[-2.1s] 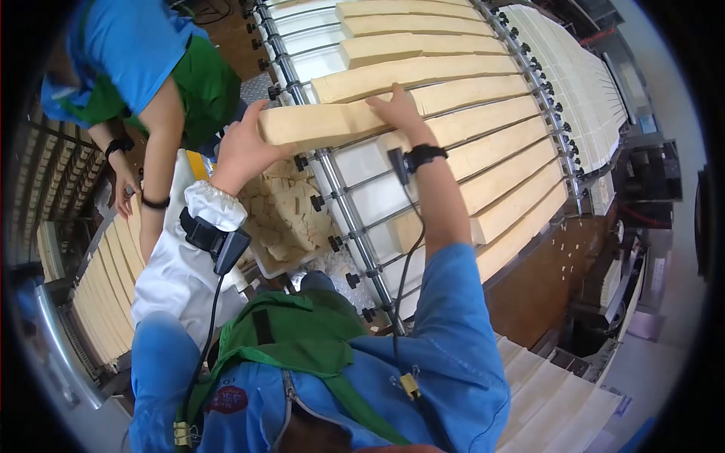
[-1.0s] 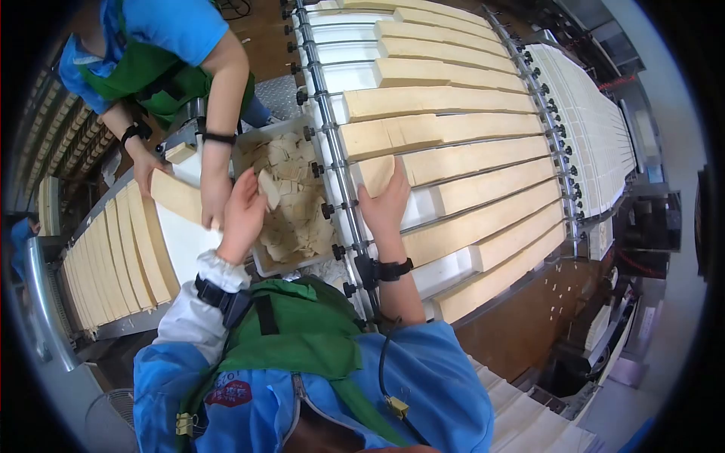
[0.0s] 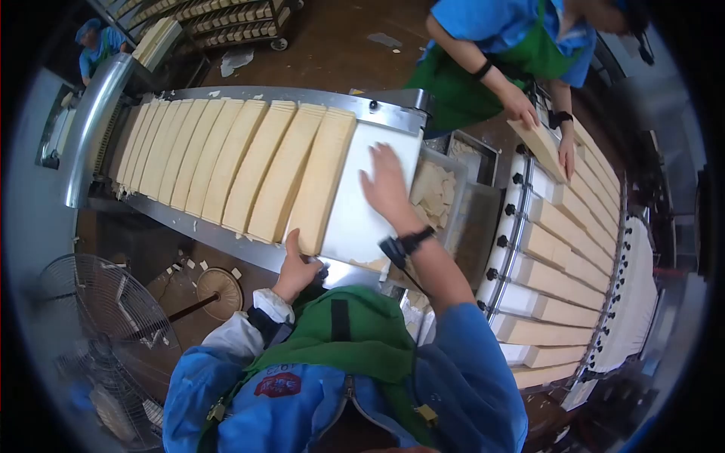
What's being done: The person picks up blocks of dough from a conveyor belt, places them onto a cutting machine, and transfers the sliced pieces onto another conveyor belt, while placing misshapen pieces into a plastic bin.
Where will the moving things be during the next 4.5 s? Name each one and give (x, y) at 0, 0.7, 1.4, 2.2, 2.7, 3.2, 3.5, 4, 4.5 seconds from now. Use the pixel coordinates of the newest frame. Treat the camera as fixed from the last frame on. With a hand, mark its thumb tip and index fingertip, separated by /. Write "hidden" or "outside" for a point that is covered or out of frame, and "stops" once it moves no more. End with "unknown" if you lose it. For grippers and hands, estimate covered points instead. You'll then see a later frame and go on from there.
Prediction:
long pale dough block: (322, 179) (323, 182) (392, 233) (493, 360) (504, 362) (514, 357) stops
short dough chunk: hidden hidden hidden hidden (491, 372) (506, 393) (501, 391) hidden hidden
thin dough end slice: hidden hidden hidden hidden (476, 365) (476, 361) (459, 290) hidden hidden
left hand: (320, 262)/(297, 230) (313, 249)/(305, 217) (338, 245)/(343, 211) (478, 388)/(488, 361) (481, 368)/(488, 344) (479, 358)/(493, 339) (460, 286)/(462, 256) (404, 264)/(403, 234) (324, 261)/(306, 230)
right hand: (363, 173)/(375, 148) (321, 133)/(343, 114) (445, 250)/(449, 228) (521, 374)/(541, 361) (489, 383)/(496, 384) (497, 397)/(519, 393) (490, 394)/(510, 392) (499, 375)/(524, 377) (373, 190)/(374, 171)

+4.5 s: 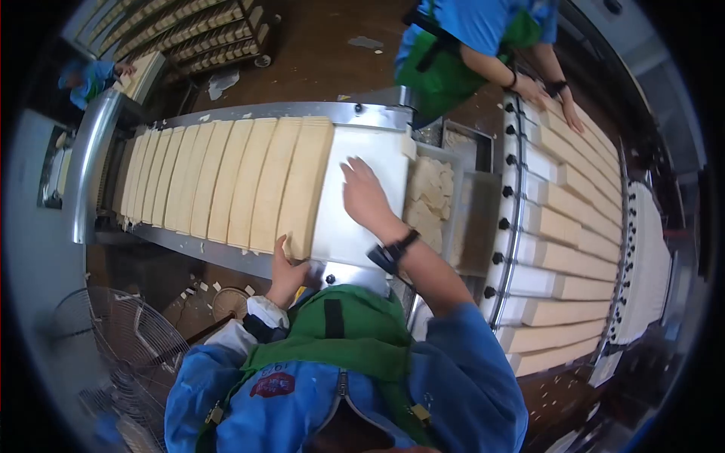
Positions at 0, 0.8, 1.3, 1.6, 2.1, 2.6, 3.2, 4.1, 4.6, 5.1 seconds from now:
long pale dough block: (306, 185) (317, 182) (372, 217) (478, 267) (527, 284) (540, 287) (551, 287) (551, 287) hidden hidden
long pale dough block: (249, 181) (249, 181) (249, 181) (249, 181) (249, 181) (249, 181) (249, 181) (249, 181) (292, 189) (304, 189)
short dough chunk: hidden hidden hidden hidden hidden (522, 282) (541, 317) hidden hidden hidden
thin dough end slice: hidden hidden hidden hidden hidden (508, 276) (472, 245) hidden hidden hidden
left hand: (308, 266)/(287, 236) (317, 250)/(303, 224) (328, 245)/(324, 212) (417, 275)/(428, 238) (511, 300)/(516, 260) (515, 281)/(512, 254) (462, 242)/(466, 215) (326, 253)/(308, 230) (279, 248)/(269, 226) (290, 244)/(284, 223)
right hand: (347, 185)/(345, 165) (319, 145)/(335, 123) (414, 220)/(412, 196) (507, 284)/(520, 262) (546, 295)/(555, 273) (526, 295)/(530, 298) (531, 321)/(559, 312) (468, 242)/(494, 218) (282, 145)/(294, 120) (301, 141)/(322, 119)

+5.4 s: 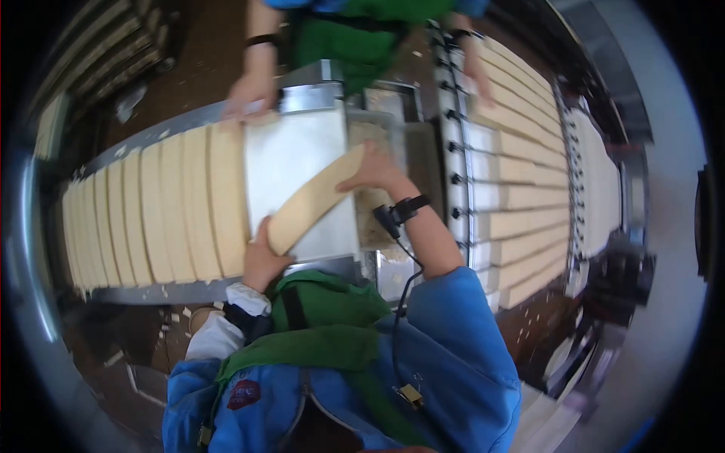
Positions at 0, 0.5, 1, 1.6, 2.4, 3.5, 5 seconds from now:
long pale dough block: (315, 199) (429, 206) (476, 193) (474, 192) (496, 201) (496, 201) hidden
half-length dough block: hidden hidden hidden (478, 199) (518, 273) (517, 305) hidden
thin dough end slice: hidden hidden hidden (432, 189) (488, 263) (479, 302) hidden
left hand: (292, 255)/(270, 216) (380, 231)/(383, 196) (477, 215)/(482, 173) (438, 188)/(436, 184) (490, 267)/(491, 256) (477, 299)/(480, 296) (280, 265)/(257, 250)
right hand: (343, 186)/(359, 142) (474, 212)/(476, 189) (495, 206)/(500, 183) (486, 207)/(495, 205) (516, 273)/(520, 270) (489, 306)/(490, 306) (461, 175)/(483, 152)

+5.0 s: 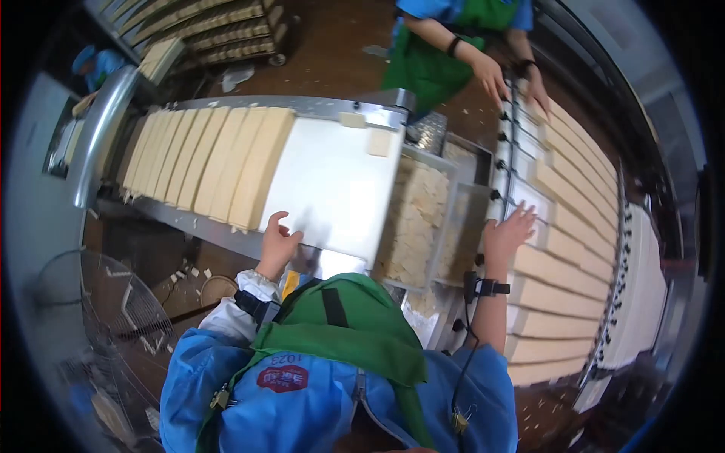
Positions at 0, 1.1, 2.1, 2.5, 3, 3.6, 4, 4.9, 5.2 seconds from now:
long pale dough block: (263, 168) (254, 169) (442, 255) (480, 319) (497, 320) (479, 330) (500, 347) (507, 350) (507, 350)
thin dough end slice: hidden hidden hidden hidden (465, 311) (454, 324) (483, 347) (488, 350) (481, 288)
left hand: (297, 236)/(285, 215) (253, 217)/(235, 200) (384, 257)/(400, 223) (456, 333)/(464, 306) (472, 317)/(476, 292) (457, 325)/(473, 312) (482, 347)/(491, 332) (487, 348)/(503, 336) (468, 279)/(480, 252)
right hand: (493, 219)/(519, 200) (260, 127)/(276, 113) (476, 282)/(495, 259) (500, 327)/(512, 307) (498, 333)/(506, 331) (494, 340)/(507, 329) (513, 352)/(521, 344) (499, 367)/(506, 363) (484, 346)/(491, 341)

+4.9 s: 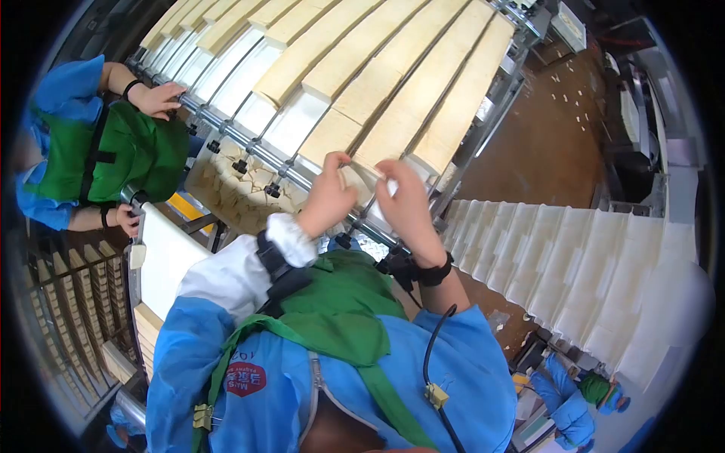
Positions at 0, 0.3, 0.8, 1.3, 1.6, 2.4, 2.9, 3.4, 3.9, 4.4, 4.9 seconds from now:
long pale dough block: (147, 323) (147, 323) (147, 323) (171, 348) (172, 351) (177, 314) (180, 320) (185, 317) (174, 315) (190, 133) (226, 84)
thin dough end slice: (356, 185) (237, 201) hidden hidden hidden hidden hidden hidden hidden hidden hidden
left hand: (349, 187)/(343, 157) (214, 226)/(193, 201) (207, 345)/(200, 351) (198, 364)/(191, 370) (193, 365)/(192, 369) (197, 349)/(182, 341) (198, 348)/(183, 341) (204, 348)/(184, 341) (197, 333)/(180, 330) (183, 188)/(154, 170) (208, 115)/(184, 103)
right hand: (379, 182)/(381, 168) (345, 190)/(343, 177) (169, 291)/(165, 285) (152, 335)/(139, 323) (147, 334)/(136, 320) (161, 274)/(164, 257) (165, 272)/(164, 257) (185, 229)/(172, 201) (172, 294)/(160, 294) (214, 105)/(191, 79) (253, 64)/(244, 45)

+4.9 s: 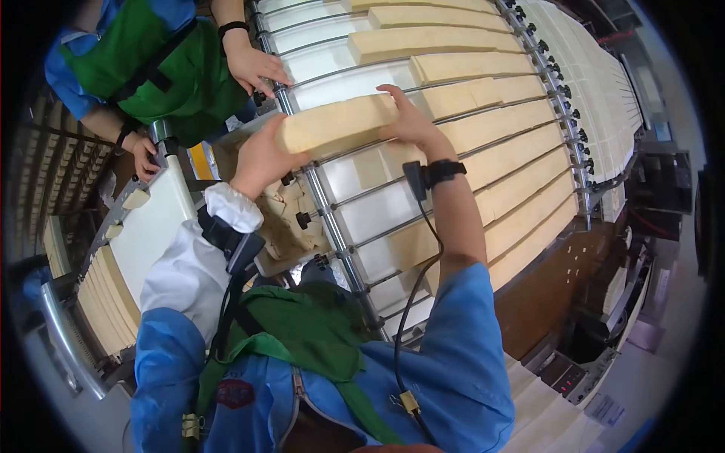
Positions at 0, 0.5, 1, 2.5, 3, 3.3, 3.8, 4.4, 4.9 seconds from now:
long pale dough block: (338, 125) (366, 121) (377, 116) hidden hidden hidden hidden hidden hidden
long pale dough block: (117, 292) (117, 292) (117, 292) (123, 299) (157, 284) (168, 280) (321, 243) (354, 227) (376, 227)
thin dough end slice: hidden (312, 137) (229, 152) hidden hidden hidden hidden hidden hidden
thin dough end slice: hidden hidden hidden hidden hidden hidden hidden (301, 241) (288, 263)
left hand: (308, 159)/(288, 117) (316, 132)/(305, 114) (204, 172)/(182, 159) (140, 323)/(130, 324) (157, 316)/(144, 299) (162, 304)/(148, 288) (269, 292)/(253, 250) (306, 252)/(289, 218) (278, 268)/(274, 226)
right hand: (377, 129)/(379, 96) (360, 147)/(376, 122) (325, 130)/(354, 99) (104, 273)/(101, 254) (173, 283)/(155, 244) (185, 266)/(178, 252) (386, 226)/(386, 186) (343, 247)/(365, 240) (318, 264)/(367, 215)

